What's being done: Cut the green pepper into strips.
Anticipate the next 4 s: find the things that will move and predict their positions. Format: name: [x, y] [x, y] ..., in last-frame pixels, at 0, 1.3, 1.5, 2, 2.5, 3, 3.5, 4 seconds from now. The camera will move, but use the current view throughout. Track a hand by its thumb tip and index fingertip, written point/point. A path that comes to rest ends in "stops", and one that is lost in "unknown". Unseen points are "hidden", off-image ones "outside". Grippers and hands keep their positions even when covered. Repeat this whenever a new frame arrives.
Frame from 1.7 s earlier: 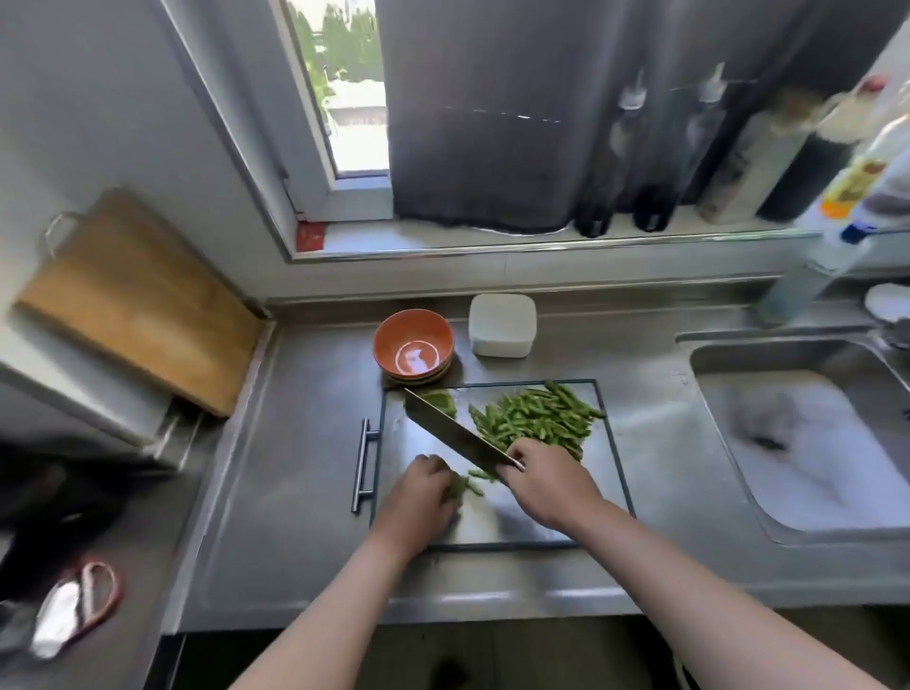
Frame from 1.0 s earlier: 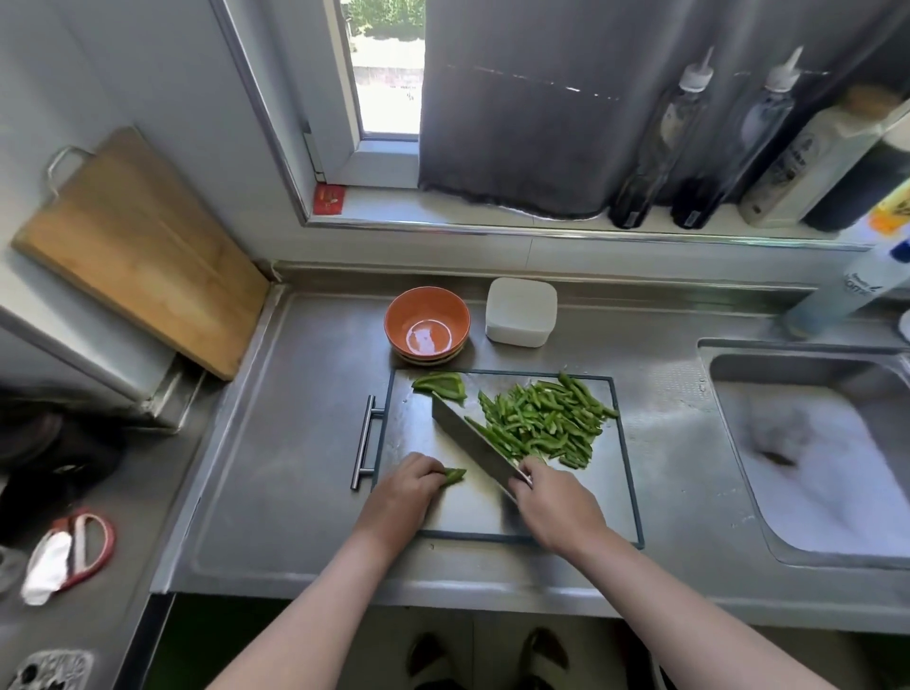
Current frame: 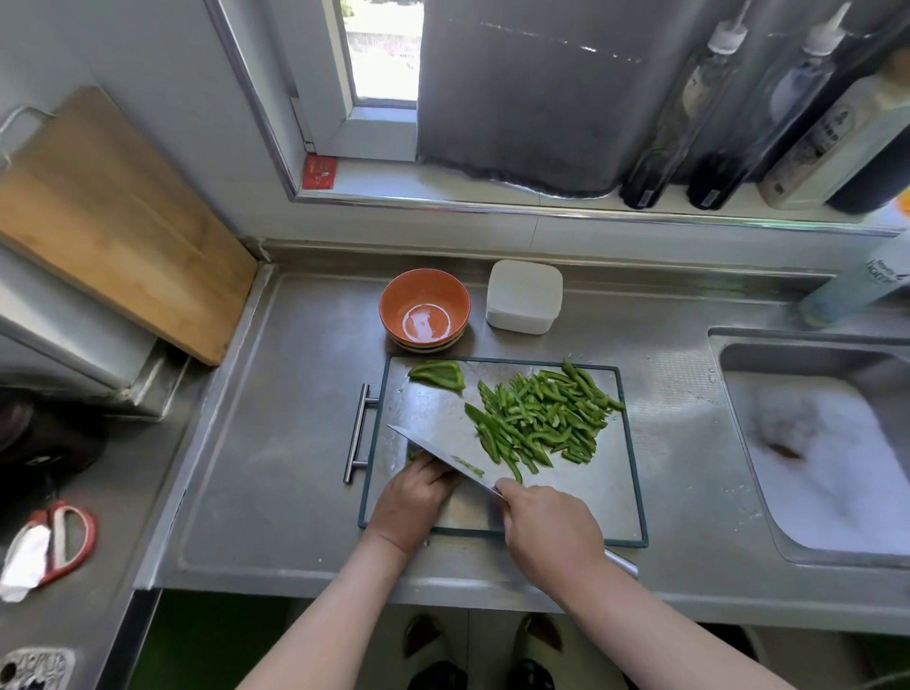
steel kitchen knife: [461, 467] [449, 445] [452, 461] [455, 463] [457, 464] [454, 450] [442, 427] [445, 457]
right hand: [509, 497]/[500, 497] [489, 469]/[489, 480] [503, 497]/[497, 498] [509, 502]/[505, 503] [514, 502]/[507, 503] [501, 491]/[499, 495] [471, 454]/[474, 465] [496, 488]/[499, 496]

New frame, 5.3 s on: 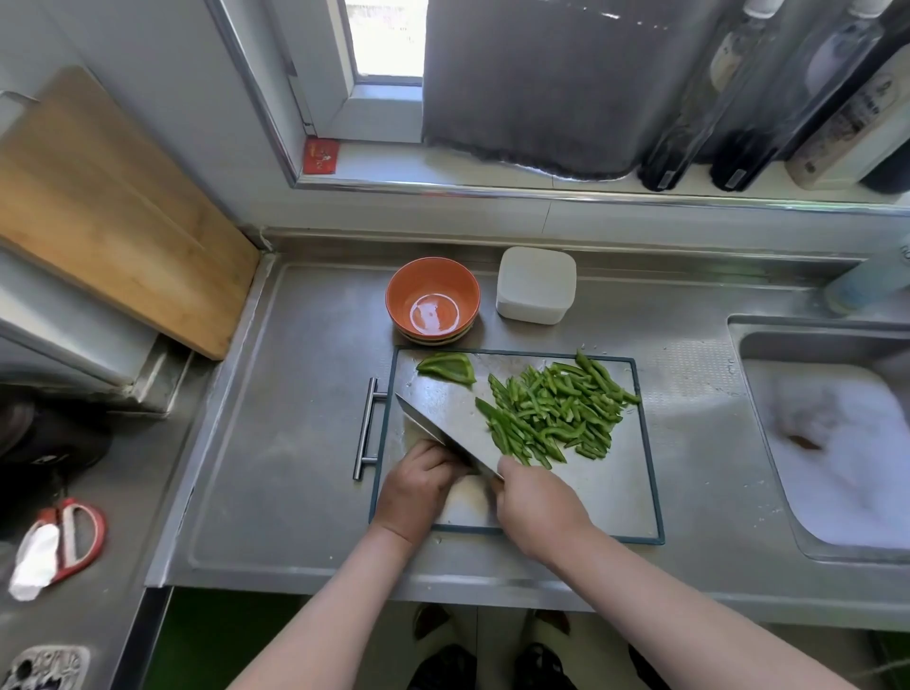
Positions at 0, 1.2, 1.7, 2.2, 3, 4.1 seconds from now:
steel kitchen knife: [458, 447] [459, 459] [474, 455] [459, 464] [451, 449] [460, 427]
green pepper piece: [458, 462] [452, 461] [455, 458] [448, 462] [450, 456] [441, 453]
left hand: [462, 467]/[468, 467] [456, 466]/[463, 464] [450, 469]/[455, 468] [453, 470]/[461, 458] [450, 470]/[456, 464] [425, 450]/[430, 445]
right hand: [509, 483]/[507, 489] [508, 490]/[514, 500] [516, 484]/[522, 499] [522, 501]/[517, 502] [515, 485]/[507, 484] [502, 452]/[511, 463]

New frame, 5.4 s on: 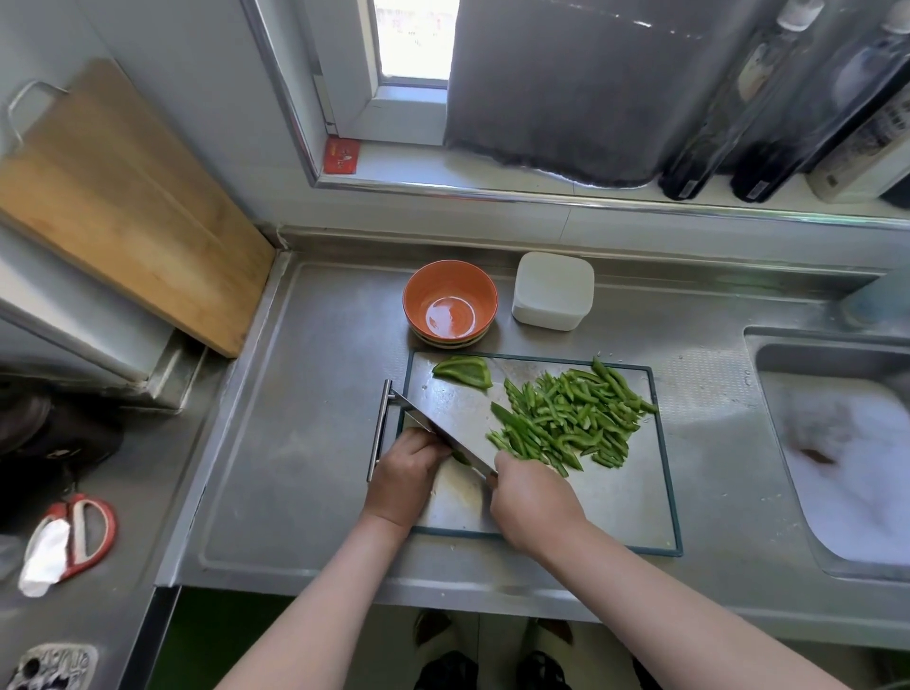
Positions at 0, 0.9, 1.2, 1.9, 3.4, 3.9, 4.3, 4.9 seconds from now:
steel kitchen knife: [456, 445] [475, 434] [496, 418] [477, 444] [530, 428] [538, 449] [534, 429] [536, 390]
left hand: [441, 454]/[447, 451] [423, 455]/[423, 445] [451, 451]/[451, 447] [456, 453]/[458, 448] [402, 367]/[419, 363] [535, 391]/[536, 395] [423, 375]/[448, 361] [491, 425]/[497, 423]
right hand: [514, 483]/[506, 485] [509, 461]/[519, 475] [533, 452]/[541, 466] [522, 476]/[526, 488] [600, 444]/[597, 435] [613, 450]/[599, 445] [607, 438]/[599, 429] [572, 423]/[584, 430]

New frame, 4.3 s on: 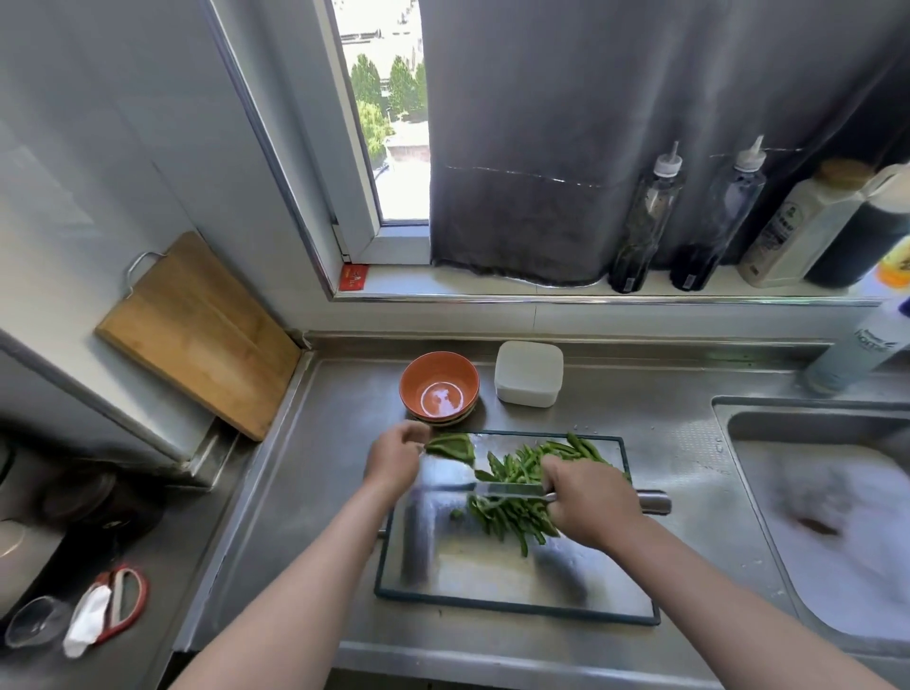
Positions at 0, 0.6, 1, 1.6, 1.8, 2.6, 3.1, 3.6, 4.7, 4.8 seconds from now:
steel kitchen knife: [498, 491] [499, 456] [493, 447] [460, 463] [453, 472] [452, 501] [436, 512] [436, 512] [450, 497] [451, 498]
green pepper piece: [452, 447] [452, 447] [454, 440] [425, 484] [423, 495] [437, 522] [429, 520] [428, 518] [438, 511] [440, 512]
left hand: [408, 448]/[429, 435] [472, 493]/[478, 492] [437, 463]/[448, 449] [428, 508]/[420, 510] [397, 502]/[417, 493] [426, 561]/[439, 546] [419, 545]/[445, 526] [418, 558]/[449, 534] [433, 529]/[445, 525] [435, 535]/[450, 525]
right hand: [561, 497]/[553, 489] [531, 485]/[540, 490] [519, 478]/[531, 490] [485, 492]/[497, 504] [478, 502]/[489, 514] [484, 518]/[486, 519] [475, 537]/[470, 529] [473, 545]/[471, 548] [484, 528]/[480, 539] [485, 527]/[479, 532]

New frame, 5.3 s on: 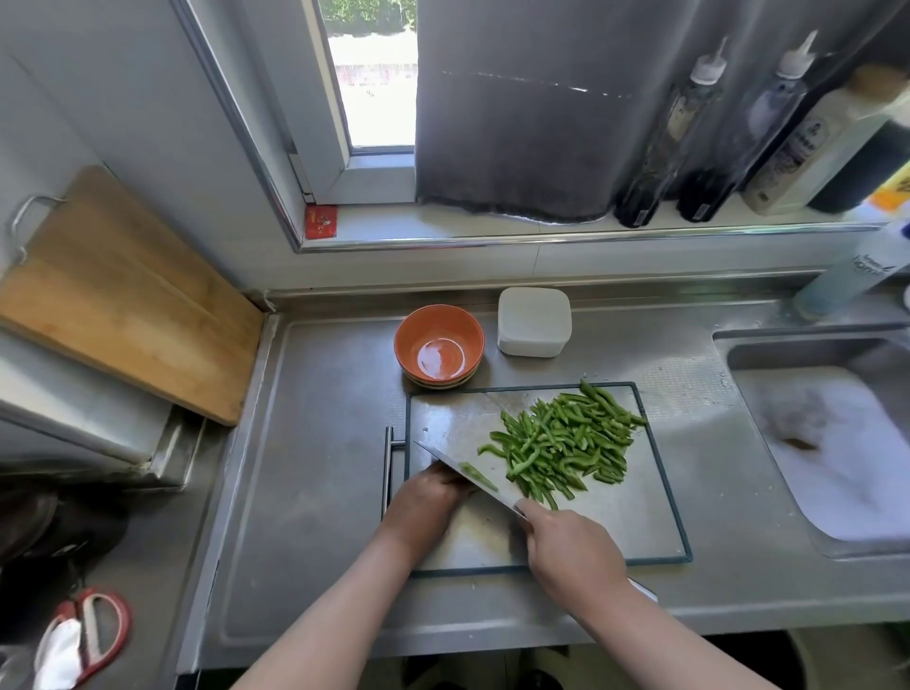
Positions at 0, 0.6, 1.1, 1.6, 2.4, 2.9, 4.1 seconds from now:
steel kitchen knife: [481, 484] [476, 474] [470, 463] [470, 481] [472, 484] [460, 460] [465, 479]
left hand: [454, 520]/[479, 493] [463, 510]/[480, 491] [464, 495]/[482, 483] [463, 511]/[482, 488] [467, 500]/[475, 489] stops
right hand: [533, 520]/[518, 509] [528, 510]/[518, 510] [516, 493]/[513, 500] [520, 515]/[512, 514] [531, 524]/[519, 524] [508, 495]/[503, 499] [524, 523]/[515, 520]

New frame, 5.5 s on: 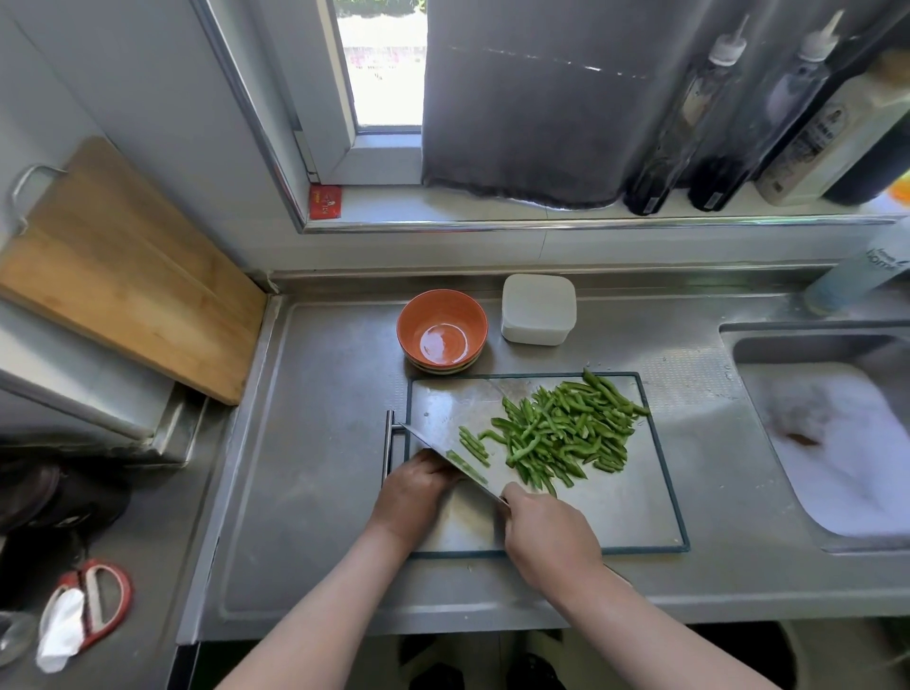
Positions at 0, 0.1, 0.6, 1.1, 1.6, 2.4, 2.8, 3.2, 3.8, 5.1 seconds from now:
steel kitchen knife: [464, 471] [467, 473] [456, 456] [464, 454] [451, 467] [454, 460] [451, 446] [453, 457] [457, 472] [461, 460]
left hand: [454, 495]/[470, 473] [454, 494]/[469, 474] [459, 479]/[466, 477] [455, 483]/[467, 474] [450, 484]/[465, 472] [453, 481]/[462, 476] [451, 479]/[464, 475] [450, 481]/[459, 477] [447, 479]/[457, 476] [460, 474]/[471, 465]
right hand: [517, 511]/[512, 512] [521, 514]/[515, 514] [515, 504]/[504, 501] [518, 498]/[506, 500] [507, 503]/[501, 506] [518, 503]/[507, 503] [504, 490]/[495, 492] [508, 494]/[507, 501] [515, 514]/[509, 515] [514, 500]/[509, 501]

